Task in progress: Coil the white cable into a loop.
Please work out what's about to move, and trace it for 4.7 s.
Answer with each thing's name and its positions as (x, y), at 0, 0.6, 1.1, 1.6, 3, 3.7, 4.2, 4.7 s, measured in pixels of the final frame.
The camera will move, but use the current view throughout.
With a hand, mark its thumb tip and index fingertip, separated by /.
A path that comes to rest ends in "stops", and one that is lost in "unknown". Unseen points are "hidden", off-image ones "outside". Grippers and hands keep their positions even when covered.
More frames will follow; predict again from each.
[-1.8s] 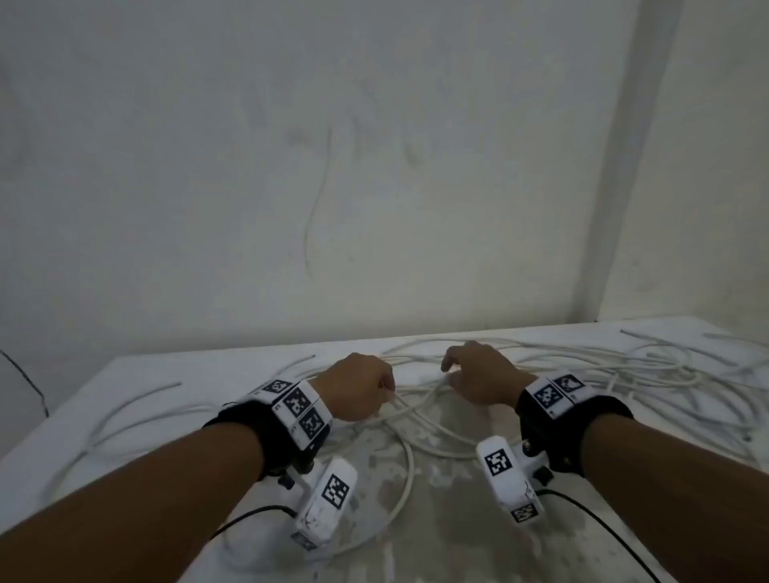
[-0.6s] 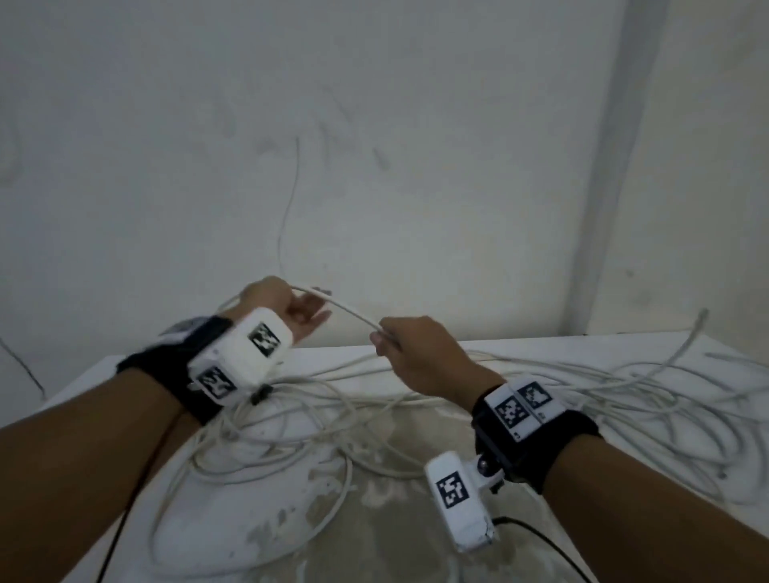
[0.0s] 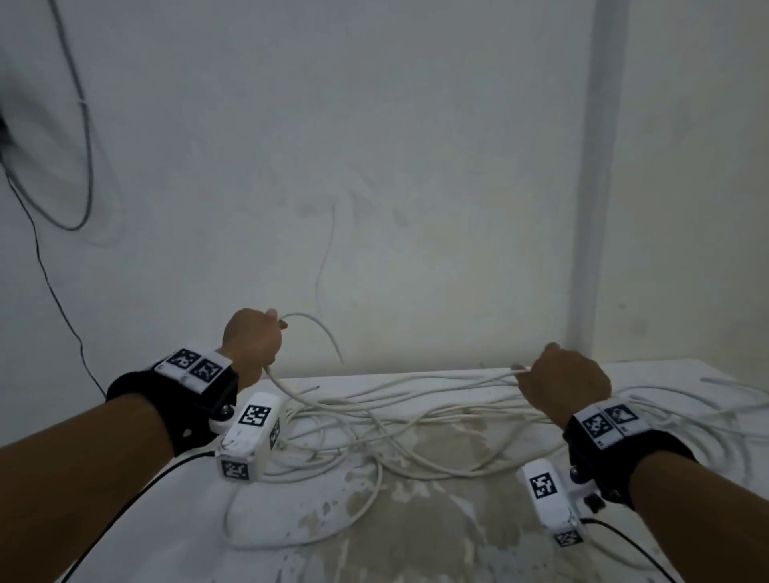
white cable: (402, 420) (387, 461) (405, 390) (393, 440) (374, 409) (362, 379) (347, 387) (357, 403)
left hand: (270, 310)/(286, 330) (317, 342)/(326, 353) (385, 383)/(401, 437) (314, 366)/(317, 381) (345, 337)/(365, 341) (334, 308)/(348, 324) (338, 312)/(344, 336) (353, 318)/(351, 340)
right hand: (519, 365)/(548, 379) (485, 340)/(467, 340) (447, 334)/(438, 330) (483, 360)/(464, 373) (401, 330)/(387, 344) (398, 327)/(384, 340) (371, 313)/(384, 323) (356, 332)/(356, 366)

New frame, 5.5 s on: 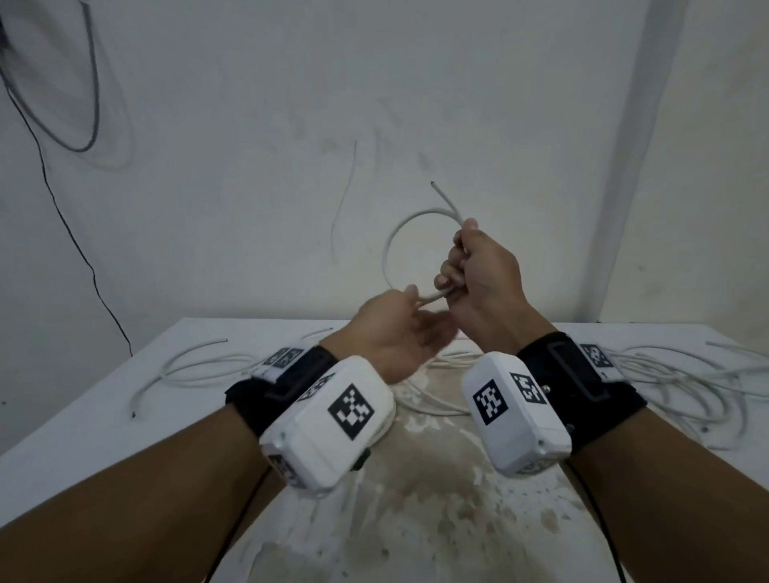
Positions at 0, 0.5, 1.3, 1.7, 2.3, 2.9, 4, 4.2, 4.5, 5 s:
white cable: (421, 254) (444, 256) (400, 277) (401, 284) (398, 291) (390, 300) (403, 300) (401, 310) (404, 307) (401, 286)
left hand: (413, 290)/(441, 304) (383, 267)/(395, 267) (351, 262)/(373, 266) (376, 242)/(392, 254) (385, 245)/(398, 248) (397, 222)/(381, 261) (400, 219)/(411, 245) (401, 224)/(404, 255) (398, 219)/(412, 256) (352, 233)/(382, 257)
right hand: (465, 223)/(454, 241) (497, 229)/(480, 248) (445, 256)/(437, 279) (444, 255)/(435, 275) (433, 249)/(434, 274) (419, 256)/(415, 283) (427, 254)/(408, 270) (412, 241)/(412, 276) (430, 232)/(432, 268) (436, 239)/(426, 271)

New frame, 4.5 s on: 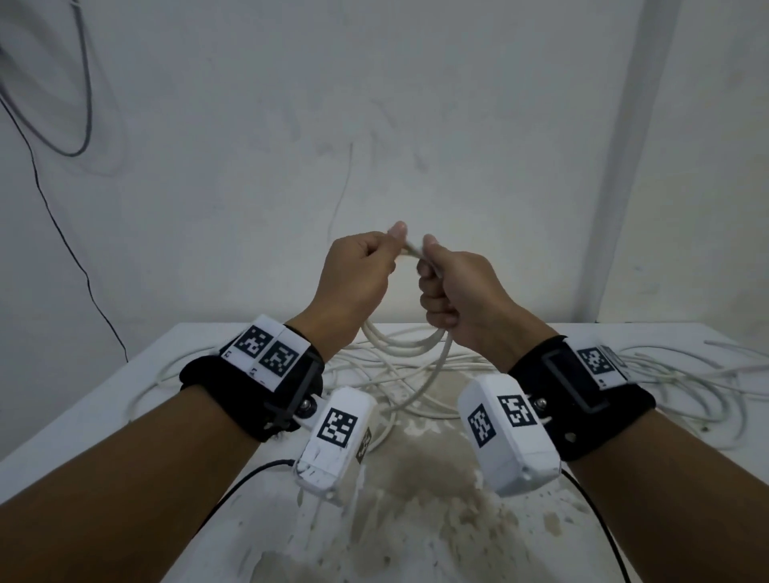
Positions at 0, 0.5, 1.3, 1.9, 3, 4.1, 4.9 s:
white cable: (402, 310) (399, 290) (433, 264) (435, 265) (429, 270) (413, 300) (405, 312)
left hand: (396, 222)/(410, 259) (349, 236)/(380, 260) (375, 284)/(389, 289) (359, 277)/(377, 282) (344, 273)/(363, 271) (381, 259)/(402, 269) (379, 263)/(401, 273)
right hand: (428, 235)/(430, 271) (433, 241)/(424, 274) (493, 240)/(472, 261) (495, 241)/(479, 259) (490, 247)/(477, 266) (457, 248)/(431, 262) (433, 258)/(405, 267)

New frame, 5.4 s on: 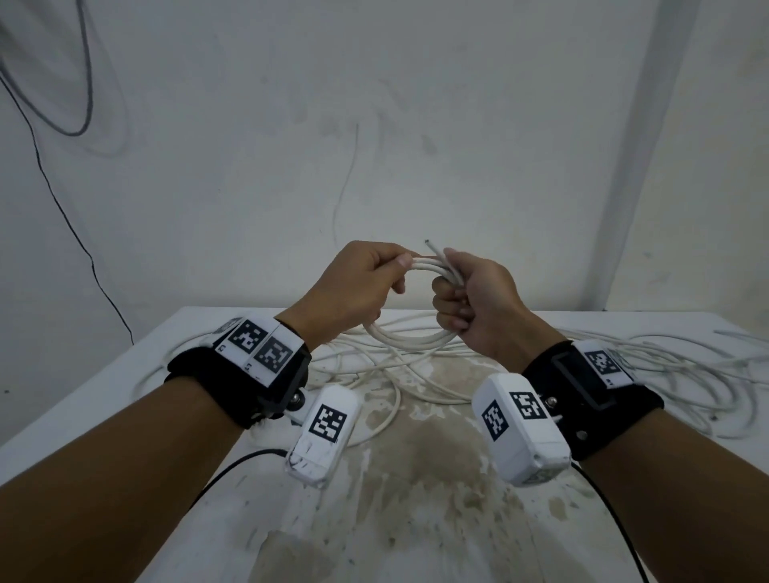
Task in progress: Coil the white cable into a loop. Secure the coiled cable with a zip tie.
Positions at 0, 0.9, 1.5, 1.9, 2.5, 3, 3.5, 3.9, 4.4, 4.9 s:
white cable: (412, 304) (431, 316) (481, 336) (493, 354) (571, 403) (600, 410) (595, 410) (577, 403) stops
left hand: (404, 255)/(421, 269) (432, 253)/(436, 270) (482, 267)/(480, 295) (494, 284)/(494, 309) (582, 327)/(578, 357) (613, 333)/(609, 362) (607, 336)/(602, 362) (588, 328)/(584, 354) (584, 329)/(581, 357) (580, 330)/(578, 357)
right hand: (448, 253)/(425, 268) (450, 266)/(445, 283) (505, 278)/(494, 305) (517, 293)/(507, 322) (654, 364)/(640, 388) outside outside outside outside outside

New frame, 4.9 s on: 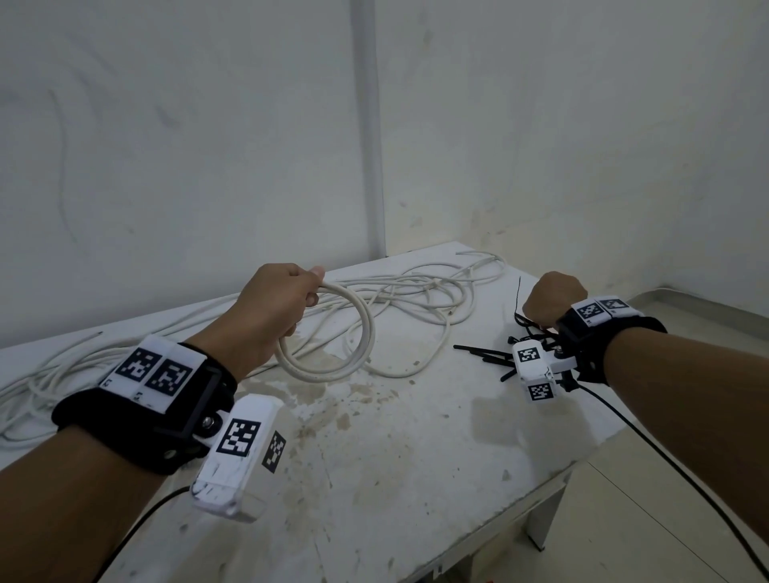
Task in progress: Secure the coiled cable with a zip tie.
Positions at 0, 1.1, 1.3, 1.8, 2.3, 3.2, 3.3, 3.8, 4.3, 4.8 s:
white cable: (326, 333) (300, 333) (249, 339) (95, 345) (147, 328) (161, 345) (161, 349) (148, 357) (137, 364) (156, 356)
black zip tie: (518, 303) (370, 284) (294, 300) (92, 281) (156, 285) (162, 289) (160, 293) (156, 307) (166, 303) (183, 300)
left hand: (318, 268)/(319, 291) (295, 265)/(289, 291) (245, 268)/(238, 295) (76, 273)/(83, 293) (133, 267)/(158, 280) (139, 285)/(156, 299) (138, 288)/(153, 304) (135, 302)/(149, 315) (136, 294)/(153, 316) (162, 294)/(179, 315)
right hand: (539, 305)/(543, 308) (392, 264)/(383, 267) (294, 275)/(286, 278) (99, 272)/(91, 262) (137, 253)/(125, 242) (168, 248)/(145, 243) (163, 252)/(136, 246) (144, 277)/(139, 280) (154, 278)/(144, 280) (173, 276)/(170, 275)

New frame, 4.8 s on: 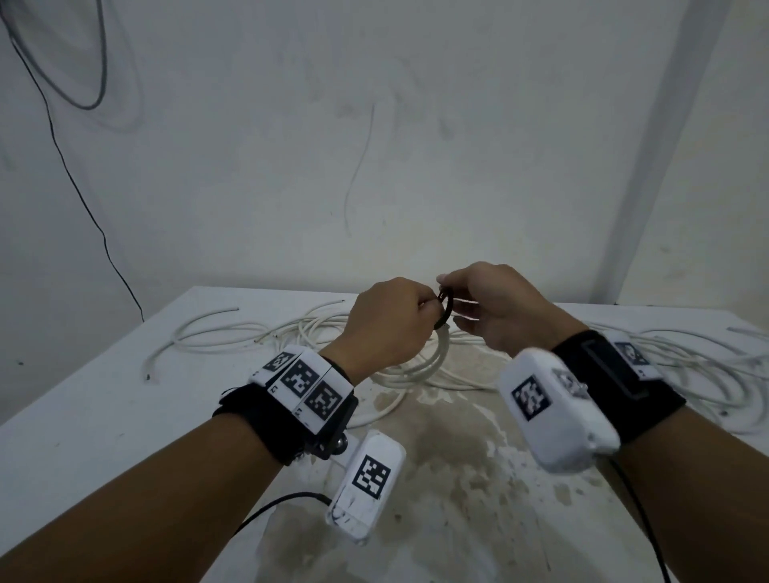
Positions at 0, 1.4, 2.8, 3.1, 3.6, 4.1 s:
white cable: (412, 351) (444, 359) (435, 347) (432, 350) (439, 360) (442, 365)
black zip tie: (445, 308) (454, 277) (438, 278) (430, 262) (446, 284) (451, 287)
left hand: (433, 298)/(437, 320) (434, 296)/(447, 299) (420, 291)/(429, 294) (411, 298)/(423, 302) (429, 297)/(442, 314) (443, 292)/(453, 324)
right hand: (441, 282)/(439, 281) (445, 262)/(462, 282) (436, 300)/(439, 302) (425, 311)/(436, 303) (441, 284)/(443, 297) (443, 281)/(445, 303)

